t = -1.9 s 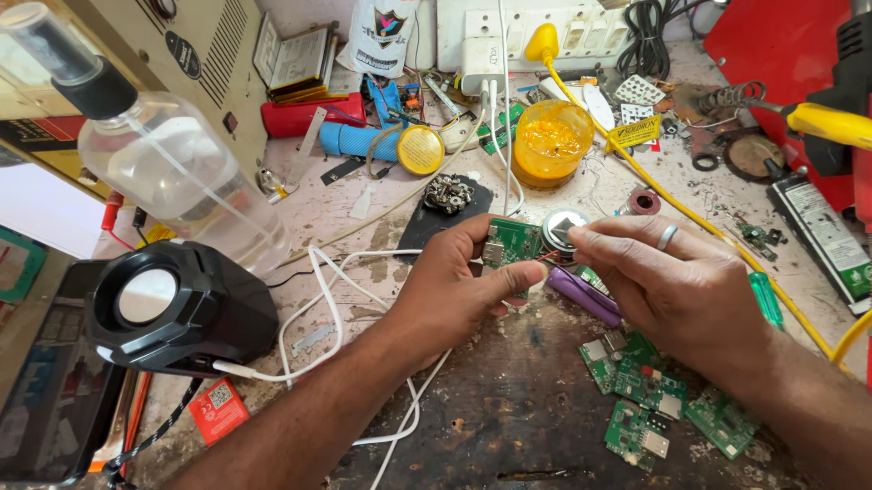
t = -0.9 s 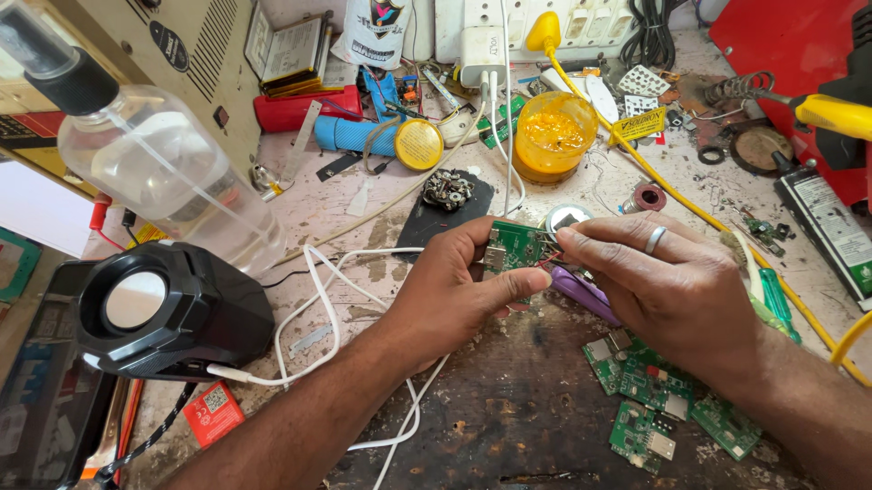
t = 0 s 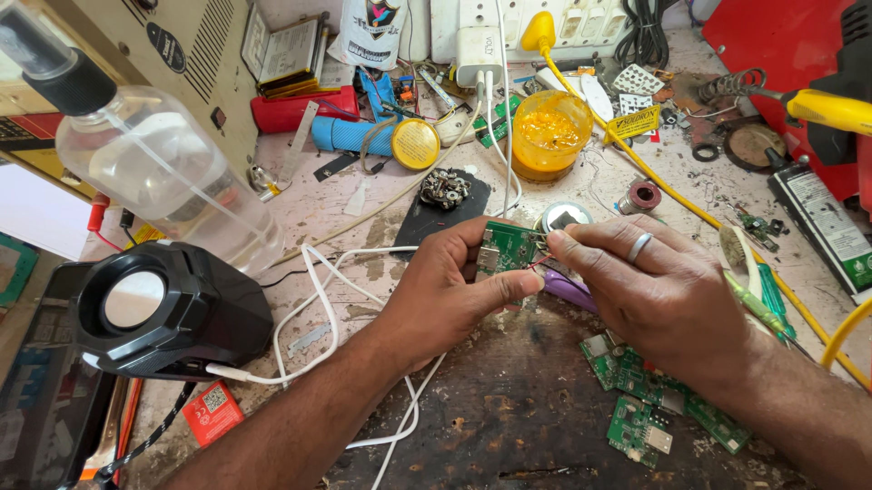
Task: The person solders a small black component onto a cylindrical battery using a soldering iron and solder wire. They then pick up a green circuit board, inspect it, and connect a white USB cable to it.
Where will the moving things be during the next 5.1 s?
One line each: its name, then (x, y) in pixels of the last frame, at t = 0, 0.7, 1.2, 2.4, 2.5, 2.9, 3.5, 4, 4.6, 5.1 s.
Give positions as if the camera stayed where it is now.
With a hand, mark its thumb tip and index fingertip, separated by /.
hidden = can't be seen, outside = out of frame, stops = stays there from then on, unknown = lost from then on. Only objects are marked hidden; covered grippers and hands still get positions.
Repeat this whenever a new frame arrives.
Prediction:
left hand: (541, 284)/(536, 253) (538, 284)/(534, 252) (537, 286)/(533, 254) (537, 284)/(533, 254) (536, 283)/(535, 253) (534, 283)/(536, 272) (532, 293)/(540, 281) (532, 294)/(537, 289) (528, 292)/(538, 281) (528, 291)/(538, 280)
right hand: (584, 275)/(555, 242) (585, 273)/(554, 240) (584, 274)/(552, 242) (586, 274)/(553, 243) (586, 276)/(553, 242) (601, 262)/(574, 241) (598, 272)/(558, 260) (596, 274)/(554, 265) (593, 284)/(555, 270) (590, 276)/(554, 268)

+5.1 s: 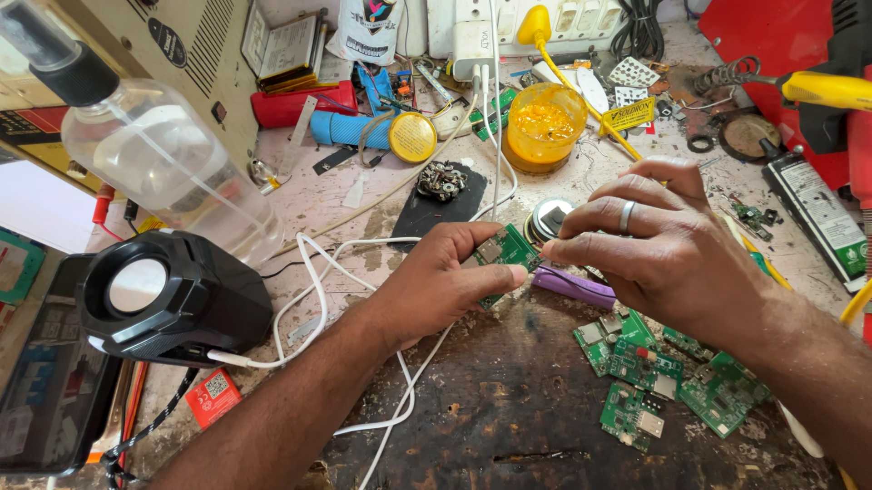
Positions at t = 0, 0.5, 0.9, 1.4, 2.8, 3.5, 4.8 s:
green circuit board with wires: (507, 249) (507, 250) (506, 249) (506, 249) (476, 227) (505, 261) hidden
left hand: (523, 277)/(533, 267) (524, 278)/(535, 267) (524, 278)/(535, 268) (524, 278)/(535, 267) (501, 244)/(490, 237) (496, 233)/(520, 205) (545, 308)/(559, 250)
right hand: (584, 261)/(547, 254) (579, 261)/(547, 255) (576, 262)/(548, 256) (578, 261)/(548, 254) (569, 310)/(572, 267) (535, 311)/(530, 254) (555, 290)/(533, 259)

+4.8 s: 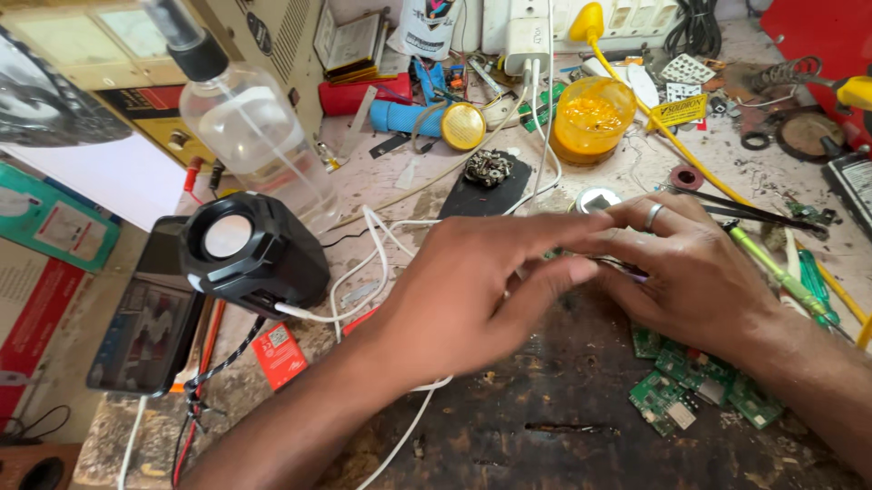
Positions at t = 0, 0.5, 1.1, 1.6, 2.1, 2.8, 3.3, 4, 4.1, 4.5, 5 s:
green circuit board with wires: hidden (544, 277) (544, 277) (544, 277) (559, 284) (580, 295) (559, 257) (541, 238) stops
white USB cable: (376, 250) (376, 250) (383, 244) (395, 243) (391, 234) (405, 222) (402, 223) (397, 226) stops
left hand: (592, 270)/(608, 219) (287, 367)/(251, 323) (279, 328)/(256, 230) (278, 332)/(260, 229) (362, 383)/(301, 320) (583, 324)/(579, 262) (541, 228)/(563, 232) (557, 265)/(546, 231) stops
right hand: (597, 271)/(578, 239) (572, 281)/(564, 250) (299, 354)/(304, 333) (308, 346)/(287, 314) (468, 246)/(446, 231) (645, 132)/(644, 108) (629, 252)/(606, 229) (612, 232)/(613, 223) (608, 236)/(611, 229) (607, 245)/(599, 229) (607, 253)/(594, 235)

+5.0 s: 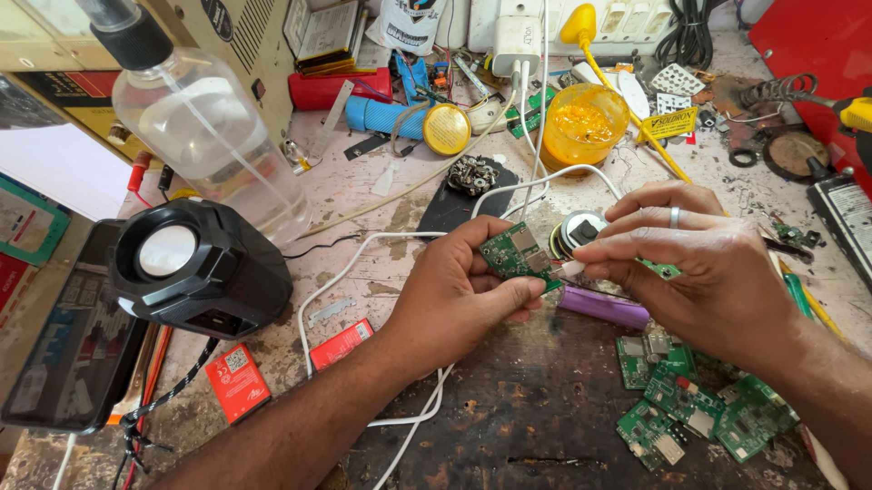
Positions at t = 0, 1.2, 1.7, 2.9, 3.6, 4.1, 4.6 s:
green circuit board with wires: (520, 259) (535, 256) (540, 257) (544, 302) (548, 301) (533, 267) (527, 282)
left hand: (534, 285)/(528, 244) (533, 324)/(516, 202) (545, 323)/(535, 210) (577, 371)/(537, 229) (575, 358)/(533, 267) (559, 335)/(514, 205) (553, 324)/(535, 217)
right hand: (593, 276)/(580, 257) (592, 283)/(576, 251) (589, 285)/(579, 259) (582, 286)/(577, 267) (582, 293)/(583, 277) (584, 295)/(574, 265) (574, 319)/(561, 274)

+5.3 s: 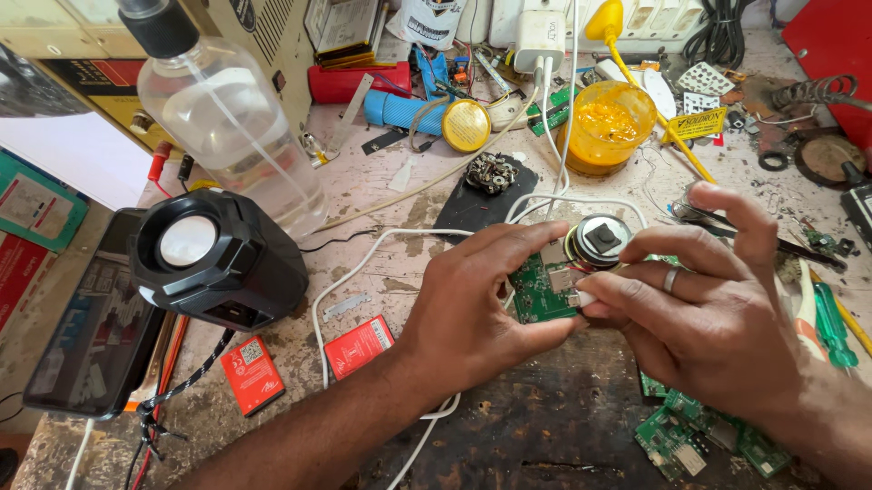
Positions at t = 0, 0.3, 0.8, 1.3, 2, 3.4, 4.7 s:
green circuit board with wires: (544, 284) (545, 283) (544, 278) (544, 282) (548, 286) (525, 277) (523, 267)
black metal tweezers: (788, 249) (788, 249) (788, 249) (788, 249) (788, 249) (773, 248) (708, 316)
left hand: (566, 326)/(561, 221) (563, 339)/(539, 200) (576, 335)/(529, 182) (570, 326)/(563, 222) (574, 340)/(573, 241) (563, 304)/(548, 280) (566, 292)/(553, 270)
right hand: (606, 312)/(589, 286) (607, 316)/(587, 294) (603, 309)/(585, 285) (586, 317)/(582, 281) (590, 319)/(593, 299) (786, 239)/(776, 179) (613, 298)/(638, 276)

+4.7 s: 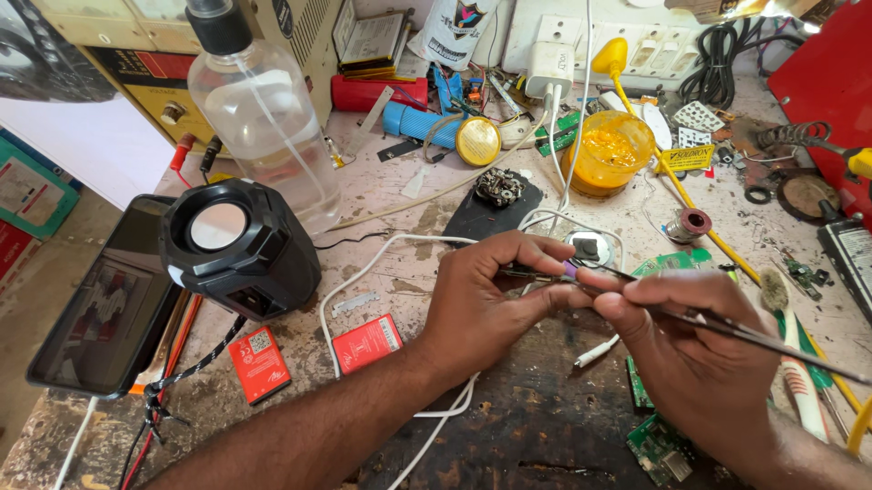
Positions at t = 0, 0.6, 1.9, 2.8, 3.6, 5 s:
black metal tweezers: (708, 321) (703, 333) (707, 329) (714, 322) (722, 307) (715, 319)
left hand: (572, 300)/(561, 277) (552, 282)/(548, 269) stops
right hand: (617, 305)/(642, 285) (600, 307)/(625, 289) (605, 300)/(634, 285) stops

